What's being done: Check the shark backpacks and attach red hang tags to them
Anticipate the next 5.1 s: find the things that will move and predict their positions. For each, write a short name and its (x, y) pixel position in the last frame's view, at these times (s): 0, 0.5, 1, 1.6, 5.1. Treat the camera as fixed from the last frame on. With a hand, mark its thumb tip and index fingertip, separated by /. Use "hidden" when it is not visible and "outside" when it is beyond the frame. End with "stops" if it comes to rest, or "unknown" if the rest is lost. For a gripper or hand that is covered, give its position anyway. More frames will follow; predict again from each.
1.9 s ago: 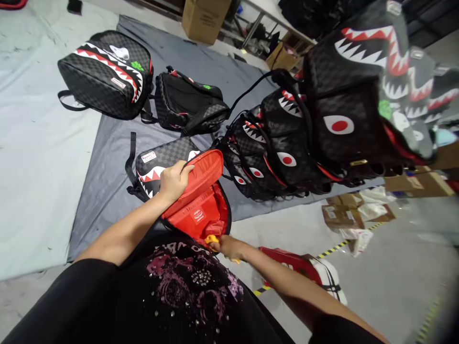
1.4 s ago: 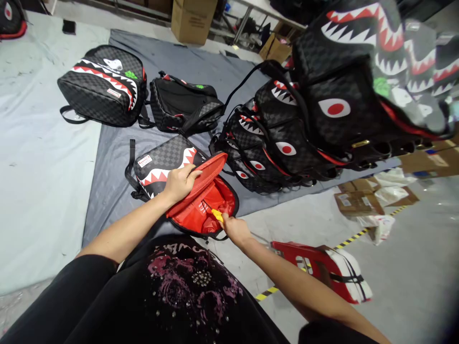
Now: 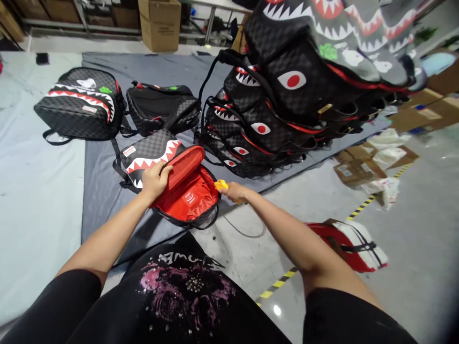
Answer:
yellow air blow gun: (222, 186) (214, 188) (225, 191) (228, 180) (189, 216)
black checkered shark backpack: (169, 177) (173, 177) (180, 181) (183, 183) (194, 166)
black checkered shark backpack: (162, 108) (162, 108) (162, 108) (162, 108) (104, 198)
left hand: (171, 166)/(169, 171) (171, 169)/(168, 173) (167, 172)/(163, 175) (182, 183)/(177, 185) (147, 207)/(145, 191)
right hand: (218, 191)/(223, 195) (213, 197)/(221, 198) (225, 197)/(232, 195) (228, 185)/(230, 189) (177, 219)/(182, 208)

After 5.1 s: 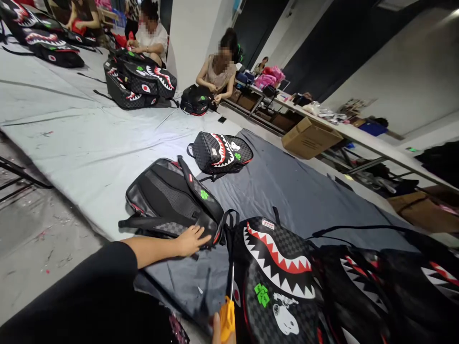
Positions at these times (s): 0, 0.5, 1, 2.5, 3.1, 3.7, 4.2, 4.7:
yellow air blow gun: (227, 318) (178, 238) (167, 242) (189, 195) (207, 233) (208, 223) (175, 267) (172, 263)
black checkered shark backpack: (174, 201) (151, 189) (144, 193) (128, 206) (139, 210) (136, 217) (137, 205) (123, 199)
left hand: (197, 250)/(209, 238) (131, 216)/(145, 210) (129, 220)/(129, 200) (159, 242)/(158, 218) (150, 221)/(156, 229) (139, 222)/(137, 214) (116, 211)/(122, 215) (118, 208)/(132, 212)
right hand: (217, 305)/(224, 296) (175, 241)/(177, 241) (166, 243)/(166, 246) (185, 198)/(193, 206) (207, 225)/(219, 242) (204, 229)/(205, 232) (170, 270)/(173, 272) (169, 273)/(176, 275)

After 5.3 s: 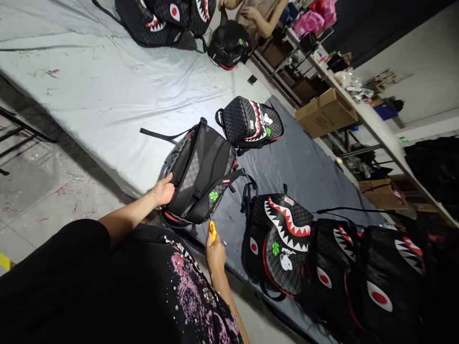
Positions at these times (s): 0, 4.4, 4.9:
yellow air blow gun: (212, 230) hidden (230, 257)
black checkered shark backpack: (199, 174) (239, 201) (224, 197)
left hand: (173, 173)/(190, 183) (240, 195)/(229, 198) (226, 179)/(221, 184)
right hand: (211, 235)/(212, 237) (220, 211)/(221, 212) (230, 246)/(233, 259)

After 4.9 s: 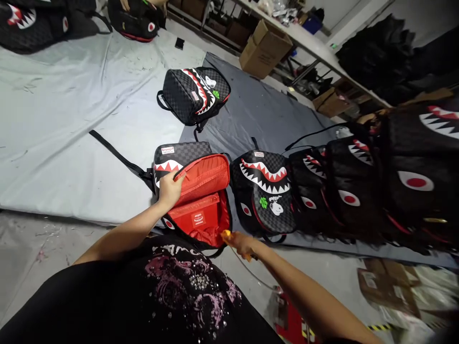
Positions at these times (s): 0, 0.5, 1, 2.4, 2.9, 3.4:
yellow air blow gun: (227, 236) (218, 218) (210, 203) (229, 208) (225, 203) (222, 198)
black checkered shark backpack: (192, 191) (192, 189) (191, 184) (188, 179) stops
left hand: (185, 174)/(184, 181) (192, 171)/(187, 179) (191, 171)/(186, 178) (210, 243)/(216, 240) (195, 234)/(192, 233) (196, 230)/(191, 231)

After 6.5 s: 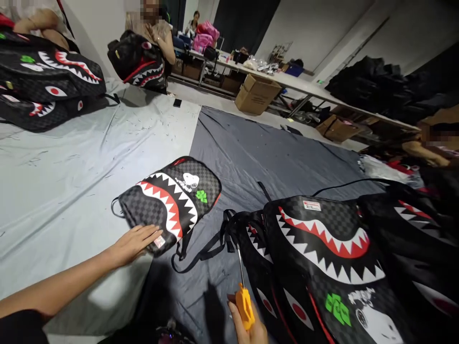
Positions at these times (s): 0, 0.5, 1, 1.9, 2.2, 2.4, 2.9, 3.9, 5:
yellow air blow gun: (245, 306) (265, 339) (254, 333) (234, 322) outside (216, 325) (241, 341) hidden outside
black checkered shark backpack: (172, 203) outside (197, 298) (185, 338) (188, 297) (182, 311) (166, 335) outside (186, 294)
left hand: (145, 244)/(162, 228) outside/(149, 326) (166, 185)/(155, 172) (135, 340)/(138, 293) (127, 284)/(151, 297) (129, 285)/(153, 301) (170, 341)/(171, 305) outside/(190, 324) (135, 280)/(160, 297)
right hand: (233, 302)/(231, 294) (253, 343)/(250, 317) unknown

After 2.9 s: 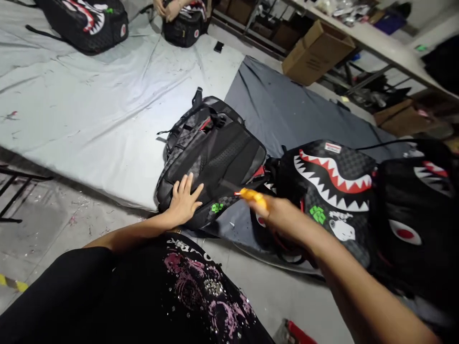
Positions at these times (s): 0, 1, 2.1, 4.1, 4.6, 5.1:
yellow air blow gun: (252, 198) hidden (212, 228) (217, 243) (222, 263) hidden
black checkered shark backpack: (214, 170) (220, 162) (221, 163) (203, 162) (194, 170) (233, 188)
left hand: (200, 203)/(203, 186) (215, 207)/(217, 192) (179, 168)/(193, 185) (208, 245)/(216, 231) (192, 218)/(205, 206) (243, 226)/(253, 225)

